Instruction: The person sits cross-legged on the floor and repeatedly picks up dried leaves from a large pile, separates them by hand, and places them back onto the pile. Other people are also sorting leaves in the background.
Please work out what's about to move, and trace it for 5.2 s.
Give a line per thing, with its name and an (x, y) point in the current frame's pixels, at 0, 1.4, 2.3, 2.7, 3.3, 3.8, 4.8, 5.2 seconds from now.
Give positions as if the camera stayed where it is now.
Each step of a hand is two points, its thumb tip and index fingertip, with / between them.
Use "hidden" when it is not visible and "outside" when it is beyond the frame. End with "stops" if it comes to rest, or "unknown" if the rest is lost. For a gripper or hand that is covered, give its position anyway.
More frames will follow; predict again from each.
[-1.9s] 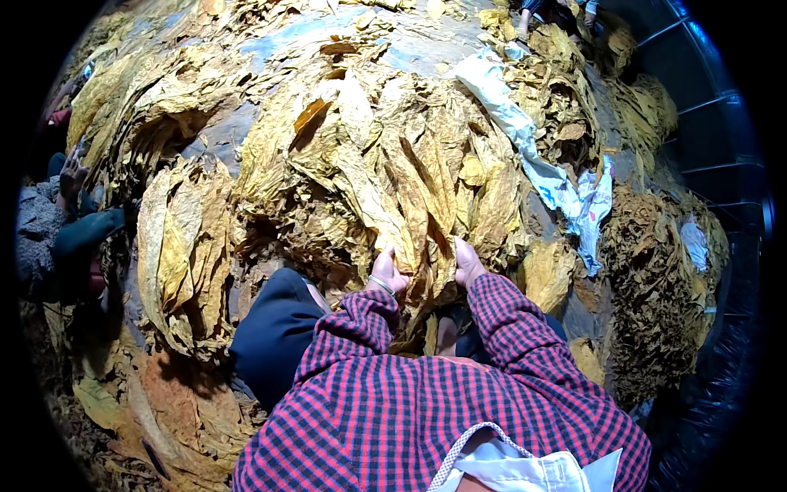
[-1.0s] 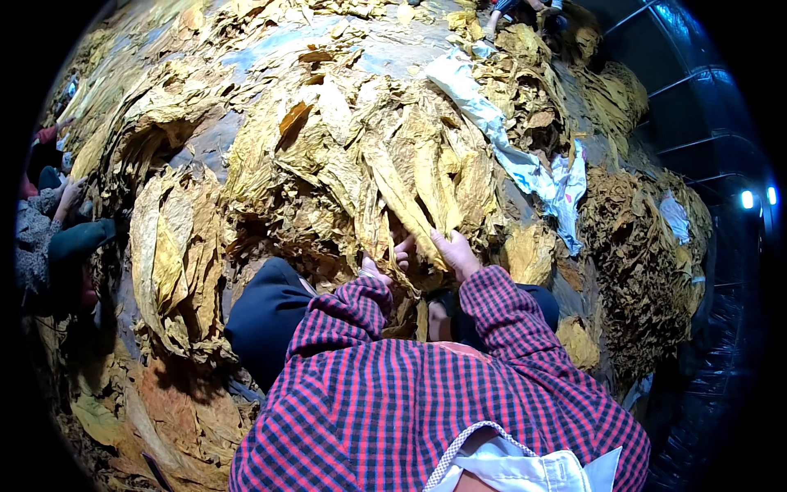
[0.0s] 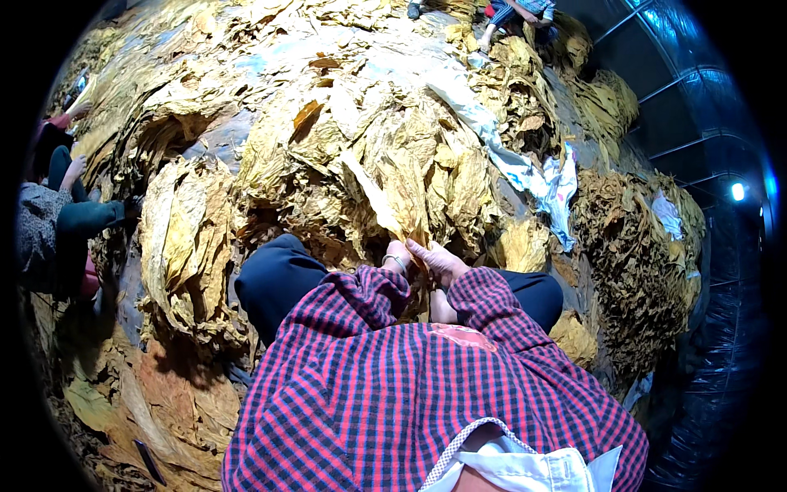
long golden tobacco leaf: (379, 203) (409, 196) (546, 268) (683, 448) (622, 464) (612, 465) (604, 446) (604, 446)
left hand: (412, 242)/(418, 242) (361, 206)/(400, 206) (389, 200)/(397, 212) (372, 215)/(374, 224) (365, 228)/(364, 234) (364, 241)/(363, 248) (384, 263)/(383, 262) (372, 249)/(373, 247)
right hand: (408, 242)/(410, 251) (444, 267)/(453, 240) (544, 301)/(537, 297) (656, 461)/(654, 460) (594, 477)/outside (575, 468)/(584, 475) (572, 465)/(581, 467) (586, 316)/(594, 307)

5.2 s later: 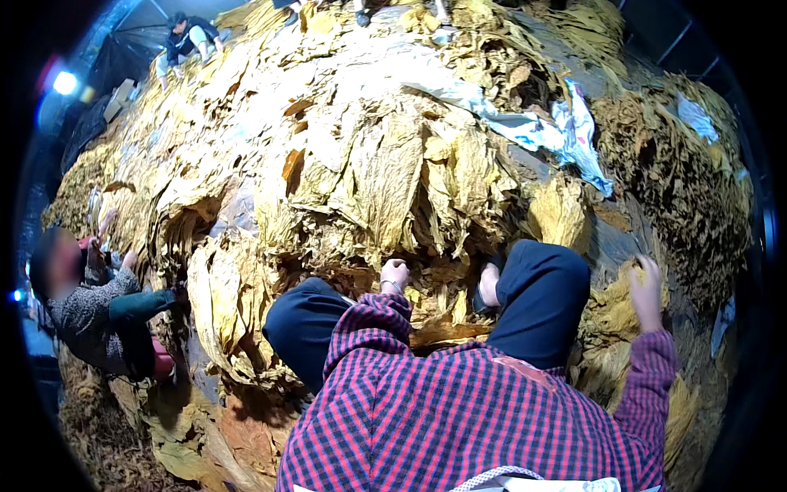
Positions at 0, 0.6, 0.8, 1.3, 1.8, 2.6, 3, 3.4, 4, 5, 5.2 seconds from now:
broad tan leaf with thick midrib: (389, 184) (388, 184) (398, 191) (405, 190) (437, 157) (477, 162) (468, 156) (474, 158) (495, 164) (479, 156) (478, 153)
bunch of yellow dried leaves: hidden hidden hidden hidden (362, 156) (363, 173) (364, 158) (392, 142) (419, 176) stops
bunch of pale dried leaves: hidden hidden hidden hidden hidden hidden hidden hidden (347, 150) (370, 158) (364, 159)
left hand: (402, 264)/(403, 261) (395, 250)/(370, 243) (399, 247)/(383, 245) (408, 227)/(383, 227) (423, 167)/(422, 152) (367, 208)/(359, 214) (359, 197)/(351, 191) (380, 208)/(382, 201) (396, 237)/(374, 234) (402, 203)/(380, 198) (395, 204)/(379, 195)
right hand: (636, 272)/(643, 258) (463, 174)/(463, 174) (460, 171)/(460, 173) (461, 171)/(460, 172) (448, 165)/(465, 151) (483, 137)/(486, 134) (475, 134)/(477, 131) (487, 129)/(489, 128) (509, 135)/(518, 139) (486, 128)/(487, 123) (486, 128)/(490, 127)

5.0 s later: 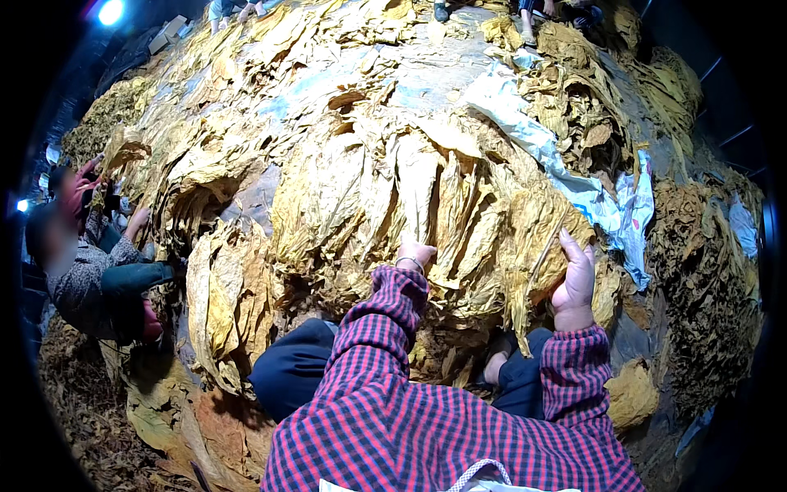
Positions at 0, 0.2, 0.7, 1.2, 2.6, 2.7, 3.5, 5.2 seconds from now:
broad tan leaf with thick midrib: (541, 244) (542, 241) (548, 248) (547, 249) (495, 226) stops
bunch of pale dried leaves: (416, 191) (409, 194) (388, 189) (434, 238) hidden hidden hidden hidden
wide yellow leaf with long stem: hidden hidden hidden hidden (410, 223) (454, 248) (416, 318) (416, 267)
left hand: (437, 252)/(414, 236) (430, 255)/(414, 238) (370, 281)/(369, 251) (421, 284)/(400, 257) (445, 306)/(434, 303) (464, 356)/(455, 351) (426, 294)/(429, 279) (371, 217)/(393, 217)
right hand: (566, 231)/(566, 219) (566, 231)/(568, 225) (572, 241)/(573, 230) (575, 239)/(576, 233) (475, 264)/(468, 258) (464, 268)/(456, 264) (451, 310)/(452, 266) (447, 311)/(434, 290)

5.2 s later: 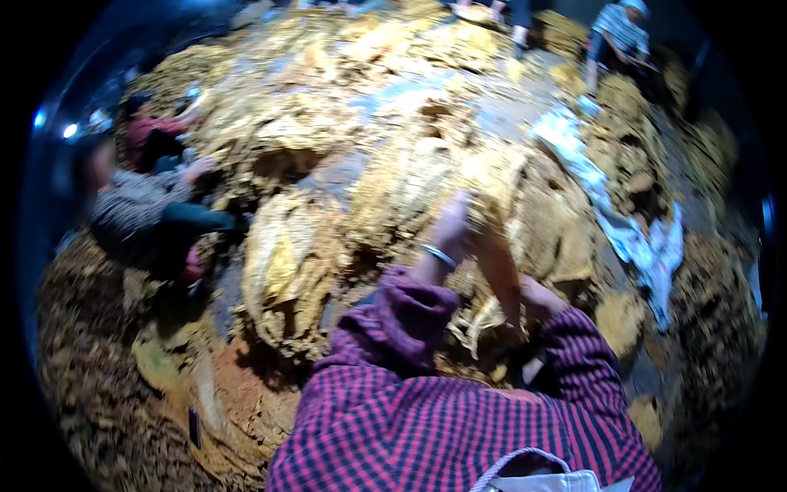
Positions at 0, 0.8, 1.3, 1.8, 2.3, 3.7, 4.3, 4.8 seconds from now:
wide yellow leaf with long stem: (492, 246) (489, 247) (500, 249) (511, 238) (509, 229) (516, 227) (574, 211) (617, 215)
left hand: (467, 196)/(483, 200) (470, 233)/(467, 225) (461, 237)/(463, 228) (481, 224)/(485, 238) (492, 241)/(488, 239) (507, 270)/(504, 276) (491, 257)/(489, 264) (483, 317)/(474, 291)
right hand: (510, 287)/(498, 274) (518, 263)/(511, 269) (537, 251)/(529, 256) (520, 263)/(523, 266) (524, 259)/(526, 257) (530, 260)/(530, 252) (575, 241)/(572, 237) (618, 238)/(614, 244)

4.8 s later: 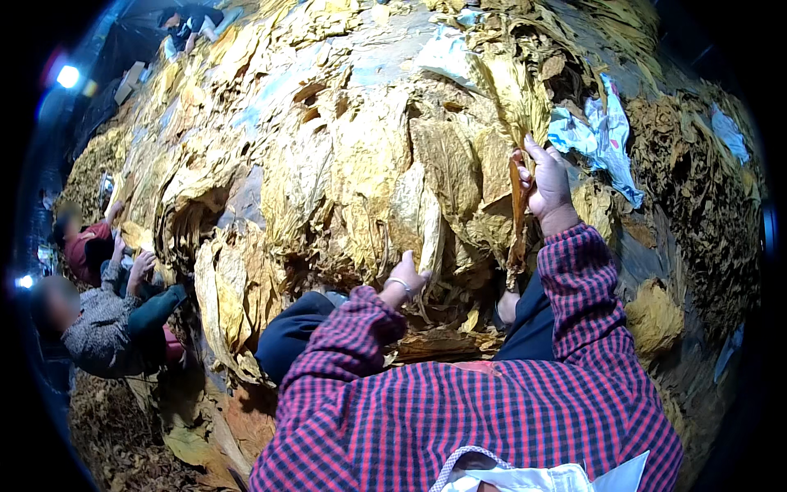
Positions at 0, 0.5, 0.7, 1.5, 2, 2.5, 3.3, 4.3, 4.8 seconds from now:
wide yellow leaf with long stem: (516, 111) (529, 109) (521, 107) (421, 175) (393, 168) (443, 174) (396, 185) (415, 181) (430, 178)
folded golden tobacco leaf: (429, 234) (410, 203) (379, 194) (395, 212) (382, 211) (426, 245) (430, 251) (431, 253) (417, 254)
left hand: (429, 274)/(409, 252) (384, 240)/(381, 232) (365, 229)/(381, 246) (401, 252)/(414, 252) (409, 237)/(409, 230) (394, 244)/(384, 236) (401, 231)/(397, 230) (428, 244)/(432, 240) (385, 240)/(408, 231)
right hand: (528, 136)/(529, 145) (543, 132)/(545, 140) (538, 130)/(539, 139) (426, 202)/(426, 211) (416, 224)/(410, 209) (442, 219)/(440, 209) (433, 233)/(430, 230) (430, 240)/(427, 239) (450, 221)/(451, 220)

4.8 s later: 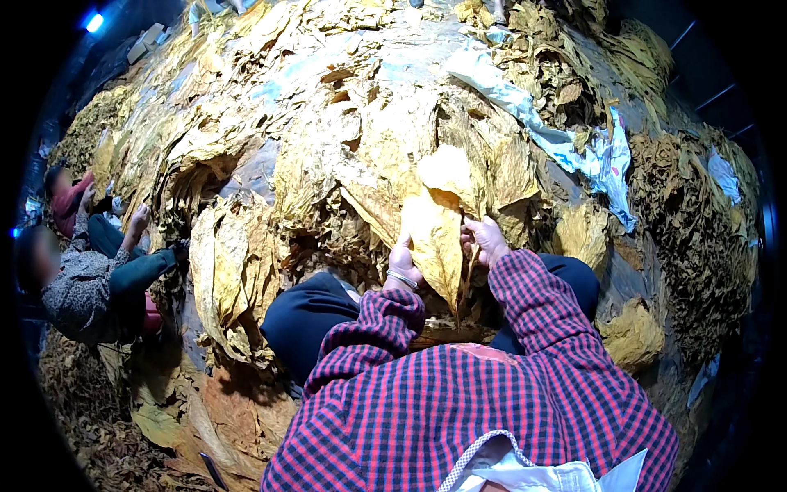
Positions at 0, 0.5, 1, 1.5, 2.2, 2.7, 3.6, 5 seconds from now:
wide yellow leaf with long stem: (449, 176) (429, 191) (446, 169) (459, 173) (657, 195) (632, 341) (632, 341) hidden
folded golden tobacco leaf: (434, 244) (422, 218) (436, 231) (430, 222) (391, 231) (399, 241) (406, 239) (420, 236)
small pale yellow leaf: hidden hidden hidden hidden hidden (608, 391) (675, 472) hidden
left hand: (405, 226)/(428, 220) (404, 223)/(413, 214) (415, 231)/(420, 232) (410, 226)/(417, 228) (378, 235)/(383, 240) (390, 236)/(388, 242) (415, 241)/(402, 236) (383, 171)/(390, 169)
right hand: (467, 216)/(468, 216) (451, 235)/(451, 222) (471, 220)/(477, 214) (481, 222)/(477, 217) (644, 263)/(640, 261) (592, 368)/(594, 368) outside (440, 249)/(430, 241)

